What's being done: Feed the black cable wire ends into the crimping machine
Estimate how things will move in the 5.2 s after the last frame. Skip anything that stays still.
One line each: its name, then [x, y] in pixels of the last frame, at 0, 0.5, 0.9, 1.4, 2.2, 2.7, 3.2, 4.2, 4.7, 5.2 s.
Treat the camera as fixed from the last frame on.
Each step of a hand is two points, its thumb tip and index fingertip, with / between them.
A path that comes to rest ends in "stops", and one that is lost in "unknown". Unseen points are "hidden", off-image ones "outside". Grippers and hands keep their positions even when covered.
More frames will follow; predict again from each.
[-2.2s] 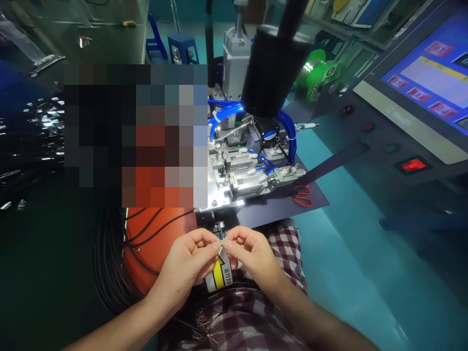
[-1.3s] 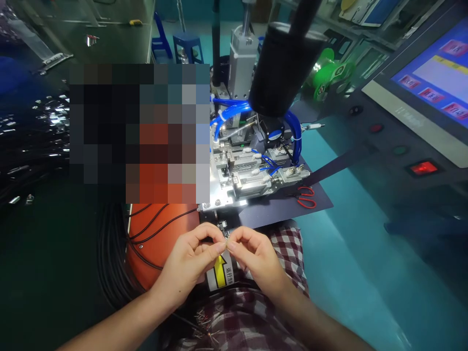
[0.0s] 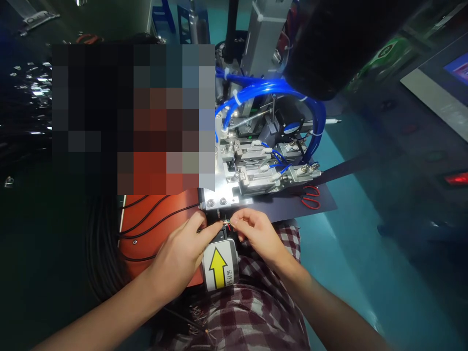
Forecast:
left hand: [207, 234]/[223, 224] [207, 237]/[223, 225] [206, 236]/[224, 225] [207, 237]/[221, 225] [207, 233]/[222, 223] [205, 233]/[221, 224] [205, 234]/[221, 224] [200, 241]/[218, 224] [200, 238]/[218, 225] [199, 242]/[221, 226]

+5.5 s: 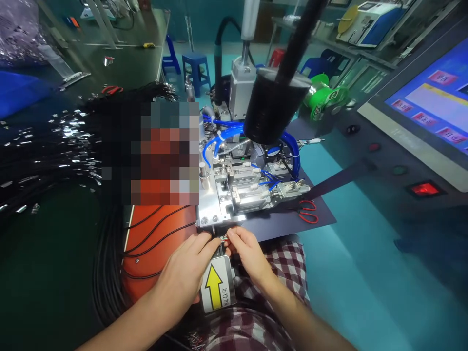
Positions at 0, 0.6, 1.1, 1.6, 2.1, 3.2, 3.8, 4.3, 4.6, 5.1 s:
black cable with stripped wire ends: [219, 240] [204, 248] [202, 248] [174, 227] stops
black cable with stripped wire ends: hidden hidden hidden hidden hidden [204, 273] [215, 263] [213, 266] stops
left hand: [204, 259]/[221, 243] [185, 275]/[197, 249] [183, 281]/[187, 251] [177, 278]/[187, 250] [182, 245]/[182, 221] [192, 281]/[198, 275] [216, 269]/[225, 269] [216, 270]/[222, 271] [215, 270]/[221, 274] [213, 269]/[219, 270]
right hand: [227, 229]/[227, 242] [224, 233]/[226, 242] [224, 233]/[226, 243] [236, 226]/[230, 237] [244, 237]/[242, 247] [226, 274]/[224, 270] [232, 257]/[230, 259] [229, 263]/[230, 271] [230, 267]/[227, 272] [225, 266]/[225, 269]

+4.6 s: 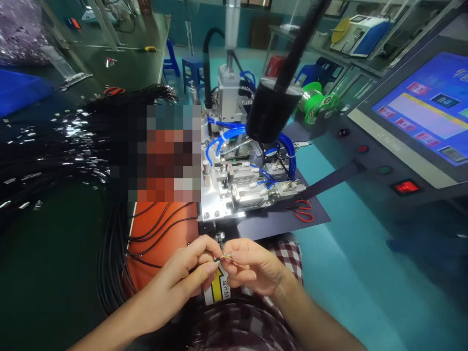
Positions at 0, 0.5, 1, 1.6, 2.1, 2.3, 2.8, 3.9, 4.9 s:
black cable with stripped wire ends: [217, 258] [216, 257] [215, 255] [215, 253] [211, 253] [208, 252] [213, 250] [212, 246] [214, 254]
left hand: [219, 259]/[223, 264] [217, 259]/[221, 261] [215, 256]/[218, 257] [215, 260]/[215, 266] [207, 266]/[212, 262] [210, 261]/[211, 259] [215, 248]/[216, 247] [213, 240]/[214, 249] [218, 253]/[216, 263]
right hand: [232, 257]/[229, 262] [228, 255]/[227, 260] [226, 250]/[226, 256] [228, 248]/[233, 257] [226, 255]/[227, 266] [219, 258]/[219, 268] [215, 257]/[217, 264] [218, 247]/[221, 249] [220, 248]/[225, 253]

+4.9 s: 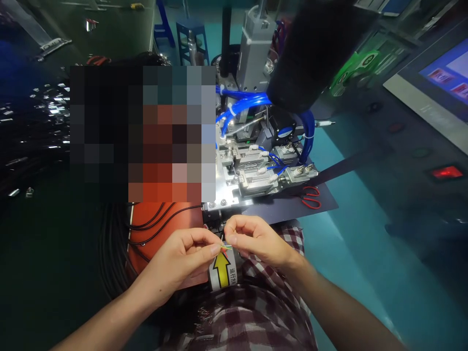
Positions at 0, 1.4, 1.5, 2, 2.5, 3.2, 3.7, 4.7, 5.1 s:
black cable with stripped wire ends: [219, 246] [217, 239] [217, 240] [220, 238] [222, 239] [223, 225] stops
left hand: [224, 245]/[222, 254] [221, 235]/[217, 245] [221, 236]/[218, 246] [227, 243]/[220, 243] [223, 239]/[223, 237] [209, 236]/[225, 225] [210, 236]/[224, 224] stops
right hand: [226, 239]/[231, 244] [222, 242]/[223, 242] [223, 239]/[223, 243] [223, 238]/[227, 247] [228, 235]/[232, 244] [232, 221]/[235, 228] stops

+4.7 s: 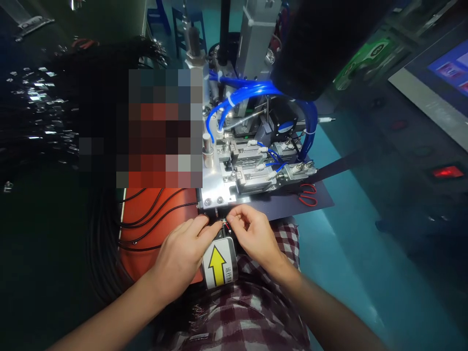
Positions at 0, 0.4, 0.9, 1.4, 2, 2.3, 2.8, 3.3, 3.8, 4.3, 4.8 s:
black cable with stripped wire ends: [220, 224] [220, 224] [219, 222] [218, 222] [217, 224] [217, 223] [216, 223] [216, 221] [215, 224] [217, 225] [194, 229]
left hand: [209, 235]/[221, 223] [208, 233]/[221, 223] [205, 234]/[220, 224] [205, 233]/[218, 225] [206, 234]/[219, 227] [204, 234]/[217, 224] [199, 243]/[215, 225] [205, 237]/[218, 225] [204, 238]/[219, 225] [203, 243]/[219, 230] [169, 277]/[169, 245]

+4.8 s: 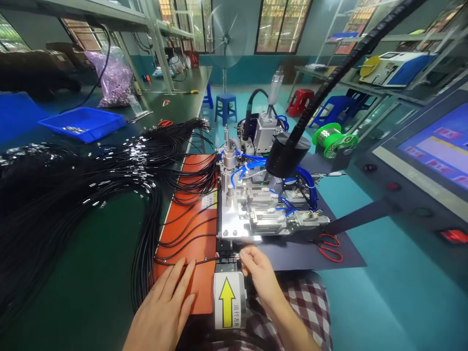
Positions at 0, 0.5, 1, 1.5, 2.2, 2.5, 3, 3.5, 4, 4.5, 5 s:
black cable with stripped wire ends: [214, 259] [213, 256] [200, 239] stops
black cable with stripped wire ends: hidden hidden hidden hidden [152, 292] [202, 264] [234, 275] [240, 257] [239, 259] stops
left hand: [189, 295]/[195, 264] [193, 287]/[196, 255] [191, 289]/[196, 258] [180, 281]/[193, 279] [147, 266]/[151, 275] [158, 251]/[169, 245] [238, 282]/[250, 279] [243, 261]/[247, 252] [239, 260]/[245, 248] [240, 261]/[247, 247] [243, 253]/[238, 262]
right hand: [241, 249]/[242, 260] [242, 247]/[243, 259] [267, 254]/[263, 265] [269, 269]/[267, 281] [276, 269]/[273, 280] [253, 283]/[254, 260] [241, 283]/[240, 275] [256, 259]/[251, 258] [253, 256]/[250, 261] [245, 261]/[244, 267] [241, 268]/[241, 277]

